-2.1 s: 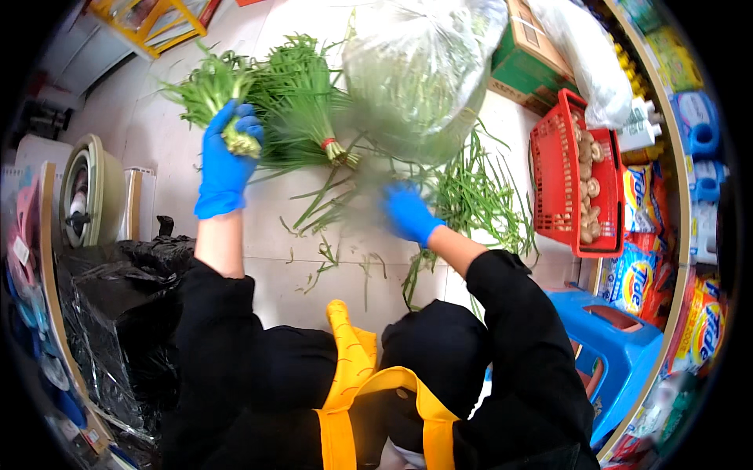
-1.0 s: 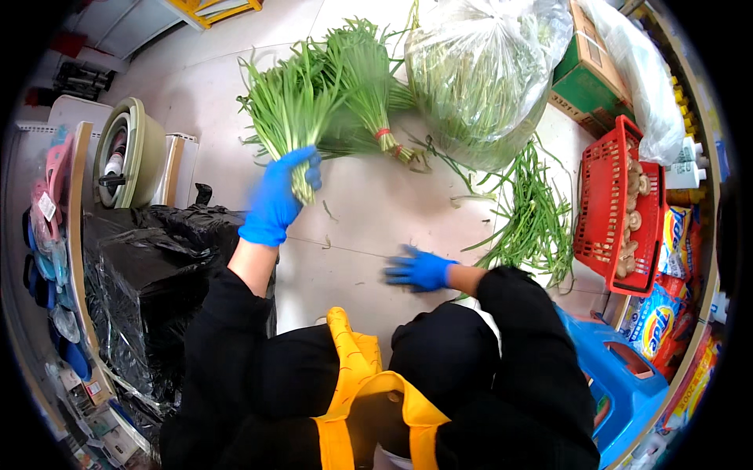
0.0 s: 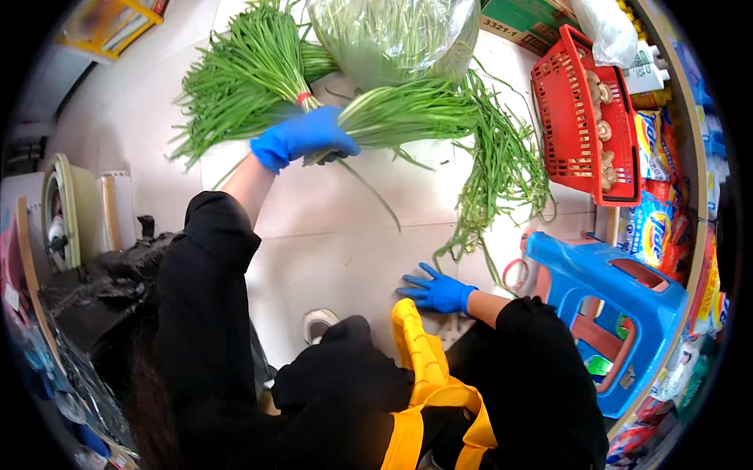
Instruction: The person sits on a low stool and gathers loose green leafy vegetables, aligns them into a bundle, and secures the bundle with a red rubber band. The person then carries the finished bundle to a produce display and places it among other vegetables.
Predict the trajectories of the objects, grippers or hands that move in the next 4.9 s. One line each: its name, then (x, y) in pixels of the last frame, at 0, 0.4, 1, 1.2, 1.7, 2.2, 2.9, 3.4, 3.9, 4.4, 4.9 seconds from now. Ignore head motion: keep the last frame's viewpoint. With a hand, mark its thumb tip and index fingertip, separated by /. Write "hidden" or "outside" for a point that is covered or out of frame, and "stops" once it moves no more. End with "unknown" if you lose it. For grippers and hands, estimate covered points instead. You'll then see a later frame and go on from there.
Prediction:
bunch of green garlic chives: (394, 117) (371, 31) (331, 145) (336, 168) (316, 88) (358, 105) (268, 156) (277, 150) (288, 147) (290, 146) (324, 140)
left hand: (358, 152)/(352, 147) (289, 77)/(290, 71) (337, 220)/(340, 217) (330, 247)/(340, 242) (328, 197)/(315, 168) (327, 186)/(321, 167) (292, 197)/(322, 186) (328, 178)/(338, 167) (320, 179)/(338, 176) (331, 195)/(330, 181) (343, 211)/(325, 182)
right hand: (429, 299)/(410, 291) (351, 248)/(335, 226) (334, 202)/(315, 202) (332, 179)/(306, 182) (290, 183)/(293, 157) (301, 197)/(307, 174) (313, 219)/(313, 222) (347, 184)/(354, 165) (333, 196)/(331, 197) (337, 218)/(336, 207) (331, 181)/(322, 178)

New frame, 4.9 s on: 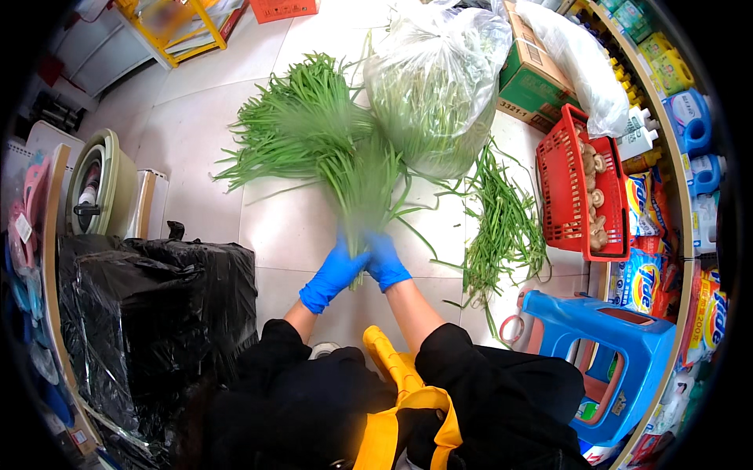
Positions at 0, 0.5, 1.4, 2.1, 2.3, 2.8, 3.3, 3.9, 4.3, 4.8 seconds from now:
bunch of green garlic chives: (361, 192) (360, 193) (356, 185) (339, 193) (341, 190) (378, 182) (372, 156) (330, 158) (291, 193) (298, 197)
left hand: (369, 253)/(356, 228) (364, 272)/(346, 233) (343, 275)/(341, 250) (357, 262)/(358, 253) (358, 261)/(358, 251) (354, 272)/(347, 249) (357, 247)/(339, 212) (350, 234)/(351, 227) (338, 225)/(347, 222) (347, 228)/(355, 223)
right hand: (362, 227)/(354, 224) (359, 225)/(347, 224) (337, 235)/(341, 225) (364, 229)/(370, 223) (358, 246)/(360, 241) (357, 227)/(351, 223) (340, 225)/(339, 208) (328, 224)/(333, 212) (374, 228)/(383, 215) (360, 223)/(363, 203)

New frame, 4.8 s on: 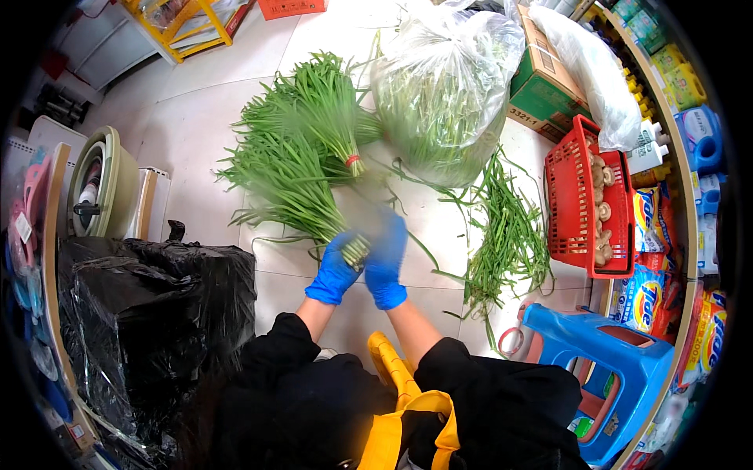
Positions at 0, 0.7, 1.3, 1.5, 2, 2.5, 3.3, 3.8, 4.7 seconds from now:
bunch of green garlic chives: (300, 202) (300, 197) (302, 198) (306, 199) (303, 203) (302, 177) (465, 217) (547, 239) (474, 243)
left hand: (349, 235)/(357, 230) (331, 226)/(347, 218) (340, 234)/(346, 230) (345, 235)/(348, 232) (346, 222)/(355, 222) (349, 217)/(364, 214) (511, 187)/(500, 164) (547, 179)/(546, 170) (501, 218)/(502, 206)
right hand: (362, 232)/(367, 211) (353, 253)/(346, 246) (348, 237)/(351, 235) (355, 231)/(354, 224) (360, 235)/(366, 216) (343, 253)/(351, 227) (537, 176)/(589, 110) (605, 159)/(619, 127) (553, 223)/(547, 188)

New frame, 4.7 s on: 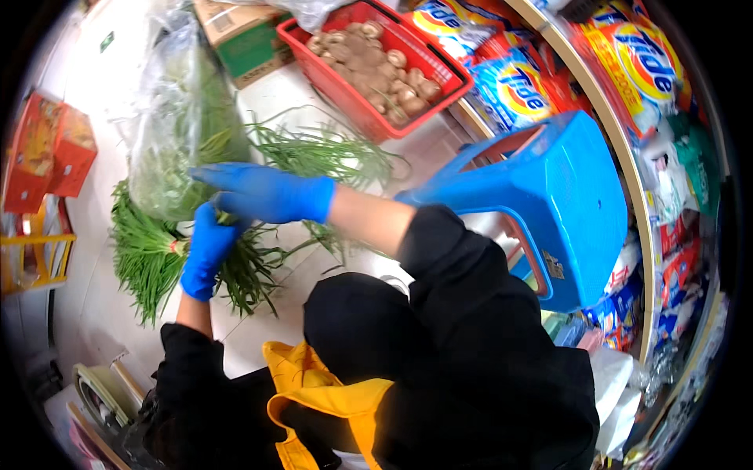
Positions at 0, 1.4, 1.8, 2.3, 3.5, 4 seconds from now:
bunch of green garlic chives: (239, 253) (236, 278) (216, 273) (209, 262) (185, 271) (194, 272)
roll of red tape: hidden (191, 207) (176, 226) (133, 270) (158, 265) (108, 296)
left hand: (241, 215)/(237, 204) (221, 212)/(210, 209) (205, 218)/(201, 213) (183, 218)/(181, 210) (178, 239)/(171, 220) (163, 234)/(160, 229)
right hand: (233, 207)/(217, 181) (222, 219)/(217, 211) (221, 194)/(211, 179) (197, 180)/(184, 167) (208, 198)/(202, 204) (208, 206)/(200, 209)

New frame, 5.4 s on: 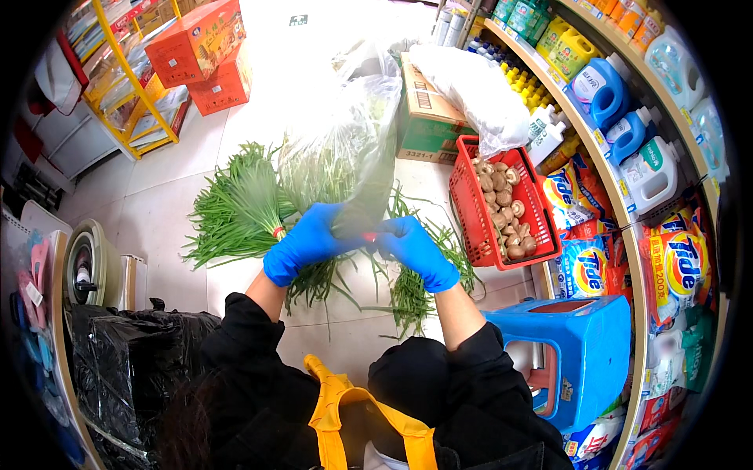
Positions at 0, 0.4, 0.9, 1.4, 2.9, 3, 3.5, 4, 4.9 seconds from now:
roll of red tape: (372, 237) (371, 239) (368, 239) (367, 241) (370, 250) (369, 249) (359, 231) (367, 229) (434, 163)
left hand: (364, 244)/(363, 226) (361, 242)/(360, 225) (360, 244)/(361, 227) (359, 243)/(360, 226) (365, 254)/(363, 237) (364, 253)/(362, 236) (346, 228)/(345, 209) (362, 224)/(356, 213) (352, 231)/(353, 210)
right hand: (384, 239)/(374, 246) (384, 240)/(371, 248) (379, 242)/(366, 249) (379, 241)/(367, 249) (374, 247)/(366, 257) (376, 248)/(364, 257) (373, 242)/(363, 216) (370, 235)/(372, 207) (416, 180)/(415, 162)

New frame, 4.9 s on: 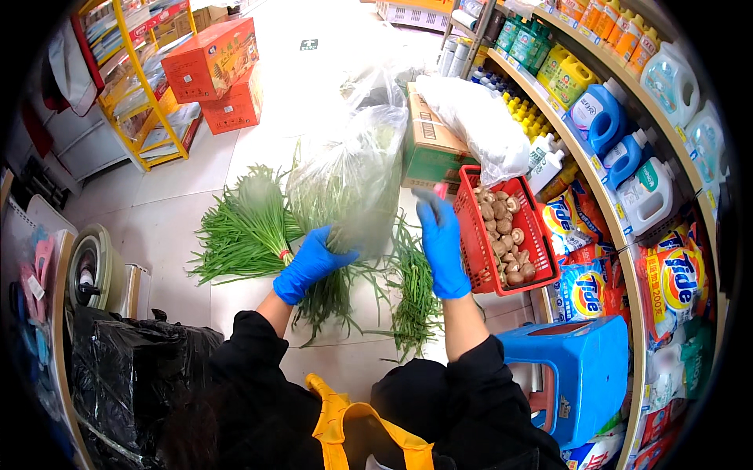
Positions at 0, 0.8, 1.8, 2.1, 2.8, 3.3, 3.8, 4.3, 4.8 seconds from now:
bunch of green garlic chives: (332, 280) (348, 272) (354, 276) (340, 271) (337, 281) (326, 286) (320, 280) (313, 284) (338, 285)
roll of red tape: (439, 193) hidden hidden (397, 194) (365, 189) (381, 220) (464, 212) (443, 213) (377, 218)
left hand: (359, 256)/(360, 236) (373, 259)/(368, 230) (372, 249)/(367, 217) (354, 249)/(352, 232) (367, 261)/(364, 234) (358, 250)/(353, 226) (357, 259)/(354, 237) (357, 269)/(351, 253) (354, 268)/(363, 238)
right hand: (421, 209)/(420, 191) (335, 259)/(340, 229) (341, 266)/(345, 236) (353, 262)/(363, 204) (353, 217)/(354, 210) (348, 246)/(355, 241) (416, 220)/(427, 204) (407, 221)/(413, 220) (356, 242)/(363, 232)

